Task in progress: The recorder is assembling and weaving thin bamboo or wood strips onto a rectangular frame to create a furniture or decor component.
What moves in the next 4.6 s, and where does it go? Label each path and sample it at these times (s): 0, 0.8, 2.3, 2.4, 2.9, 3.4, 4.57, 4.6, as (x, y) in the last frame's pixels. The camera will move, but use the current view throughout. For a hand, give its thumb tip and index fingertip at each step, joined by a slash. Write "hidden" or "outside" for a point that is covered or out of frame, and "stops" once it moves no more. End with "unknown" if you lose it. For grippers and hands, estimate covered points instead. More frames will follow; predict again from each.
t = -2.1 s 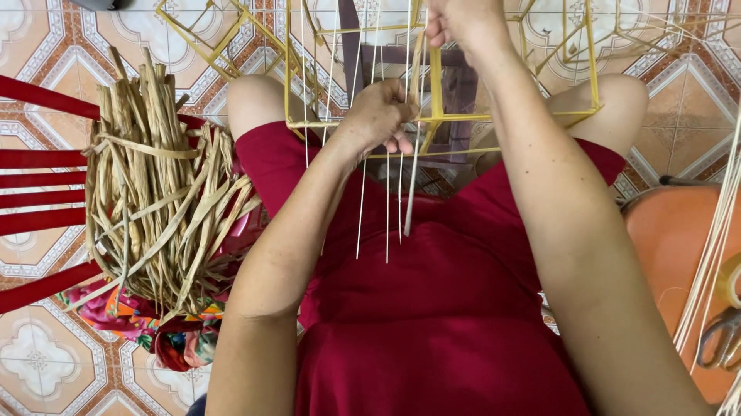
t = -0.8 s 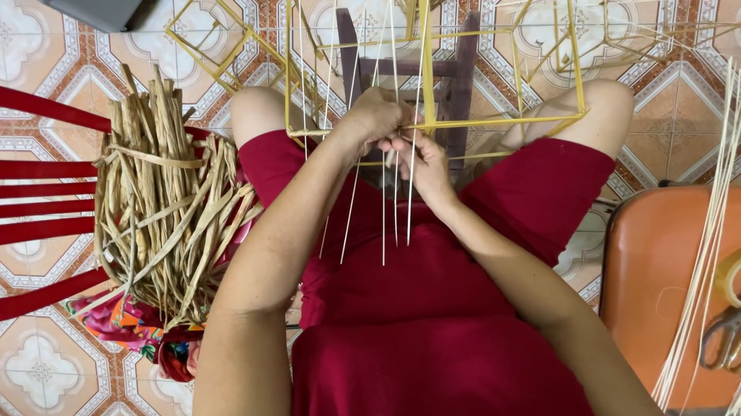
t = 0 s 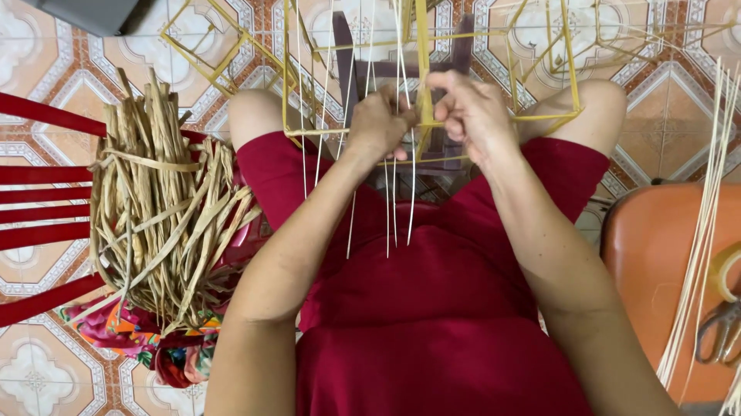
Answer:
short flat fiber strip: (421, 110) (435, 136) (434, 130) (435, 130) (422, 106) (416, 102) (412, 75) (410, 72)
thin white bamboo stick: (409, 110) (412, 104) (537, 97) (544, 91) (502, 45) (485, 73) (488, 41) (489, 41)
left hand: (422, 113)/(400, 96) (406, 112)/(406, 105) (410, 139)/(422, 120) (416, 136)/(422, 121) (423, 129)/(413, 123) (421, 133)/(414, 122) stops
right hand: (447, 84)/(428, 90) (451, 141)/(444, 148) (449, 124)/(440, 114) (448, 122)/(442, 110) (429, 108)/(417, 98) (428, 106)/(416, 102) stops

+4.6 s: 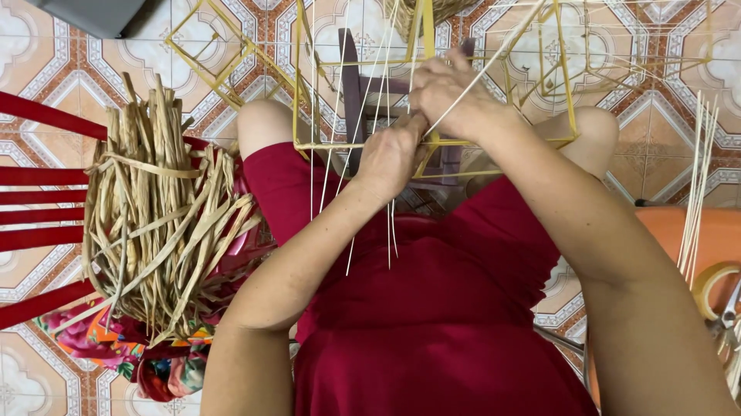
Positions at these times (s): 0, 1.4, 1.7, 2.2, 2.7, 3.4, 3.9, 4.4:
short flat fiber strip: (415, 83) (448, 142) (456, 137) (454, 131) (445, 141) (450, 141) hidden hidden
thin white bamboo stick: (492, 58) (438, 106) (438, 108) (438, 107) (437, 108) (439, 104) (440, 104) (443, 97)
left hand: (424, 147)/(420, 128) (441, 145)/(437, 137) (437, 141)/(431, 139) (443, 141)/(436, 135) (444, 140)/(435, 136) (448, 142)/(447, 137) (433, 136)/(437, 140) (444, 141)/(433, 137)
right hand: (428, 120)/(422, 117) (464, 142)/(455, 150) (481, 150)/(467, 156) (459, 150)/(468, 128) (451, 145)/(455, 127) (456, 144)/(453, 148) (576, 199)/(563, 196) outside

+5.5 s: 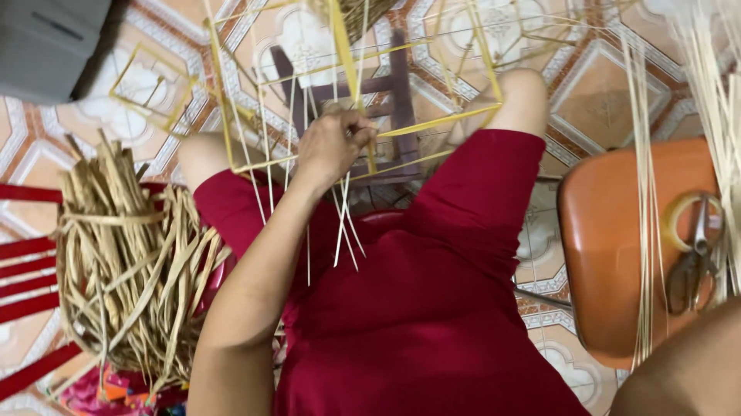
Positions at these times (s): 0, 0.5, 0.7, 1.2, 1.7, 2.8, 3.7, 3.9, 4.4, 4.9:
yellow rectangular wire frame: (351, 69) (343, 74) stops
long flat fiber strip: hidden hidden (519, 152) (490, 139) (491, 136) (472, 85) (390, 81) (413, 82) (427, 155) (422, 25)
left hand: (372, 134)/(367, 134) (366, 134)/(362, 133) (365, 138)/(360, 134) (363, 144)/(357, 142) (366, 137)/(364, 131) (367, 133)/(362, 135) (367, 131)/(363, 126) (360, 147)/(365, 132) (359, 146)/(376, 129) (372, 139)/(367, 126)

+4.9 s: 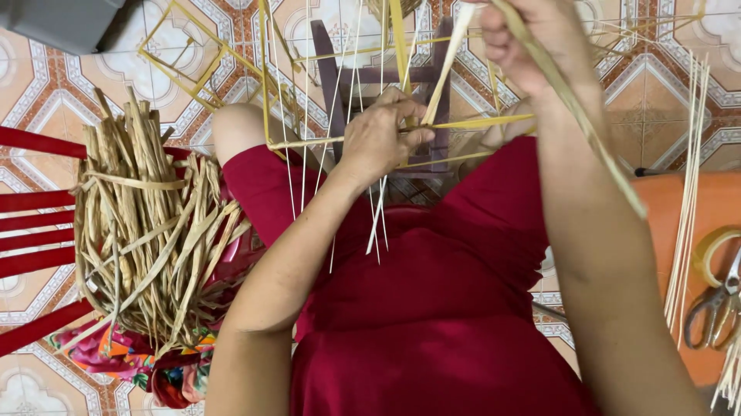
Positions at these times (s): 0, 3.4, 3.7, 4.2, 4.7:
long flat fiber strip: (509, 17) (429, 45) (430, 44) (428, 40) (443, 49)
left hand: (426, 133)/(421, 118) (422, 107)/(420, 110) (420, 109)/(420, 107) (422, 107)/(427, 101) (426, 114)/(432, 118)

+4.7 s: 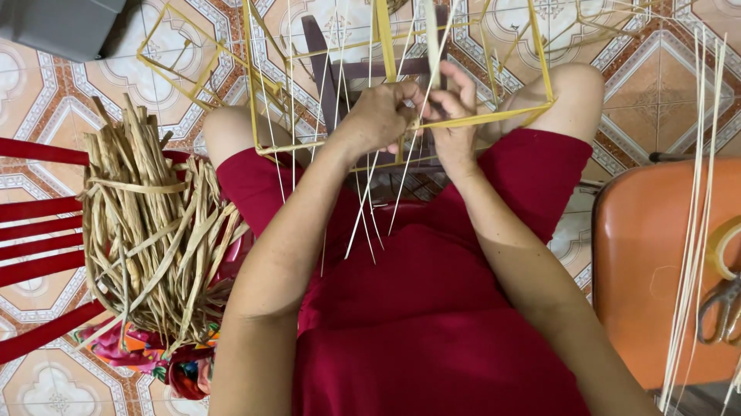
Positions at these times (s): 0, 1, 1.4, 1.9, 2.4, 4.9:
long flat fiber strip: (433, 46) (488, 160) (451, 39) (430, 128) (504, 105) (421, 51)
thin white bamboo stick: (427, 95) (420, 98) (419, 95) (420, 95) (422, 94) (408, 97)
left hand: (417, 115)/(424, 119) (411, 133)/(418, 122) (430, 117)/(414, 119) (432, 113)/(419, 122) (424, 123)/(426, 107) (419, 114)/(420, 114)
right hand: (419, 105)/(422, 93) (491, 171)/(465, 176) (532, 84)/(517, 102) (437, 132)/(434, 126) (520, 98)/(501, 110) unknown

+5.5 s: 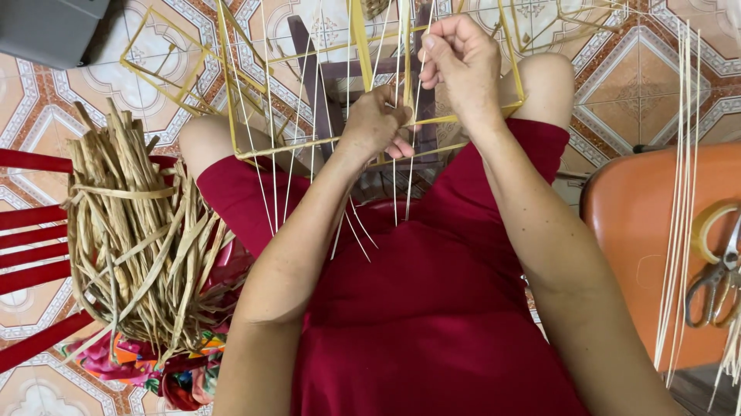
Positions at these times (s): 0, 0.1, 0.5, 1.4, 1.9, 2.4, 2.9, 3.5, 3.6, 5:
long flat fiber strip: (406, 46) (406, 46) (414, 68) (480, 148) (448, 53) (455, 141) (522, 161) (427, 53) (423, 53) (431, 53)
thin white bamboo stick: (396, 92) (396, 92) (398, 91) (399, 93) (401, 91) (403, 91) (404, 90) (393, 88) (391, 90) (413, 88)
thin white bamboo stick: (419, 83) (418, 83) (420, 85) (415, 84) (414, 84) (419, 84) (417, 83) (407, 83) (410, 85) (394, 68)
left hand: (407, 110)/(406, 108) (407, 109)/(404, 106) (408, 115)/(413, 109) (416, 118)/(415, 110) (421, 116)/(415, 116) (396, 98)/(404, 97) (419, 108)/(425, 103) (419, 109)/(423, 120) (421, 109)/(418, 124) (430, 108)/(426, 101)
right hand: (430, 35)/(427, 35) (442, 39)/(435, 36) (419, 141)/(421, 108) (477, 134)/(467, 153) (448, 144)/(444, 129) (460, 147)/(456, 136) (542, 166)/(532, 160) (686, 34)/(658, 24) (729, 125)/(707, 130) outside

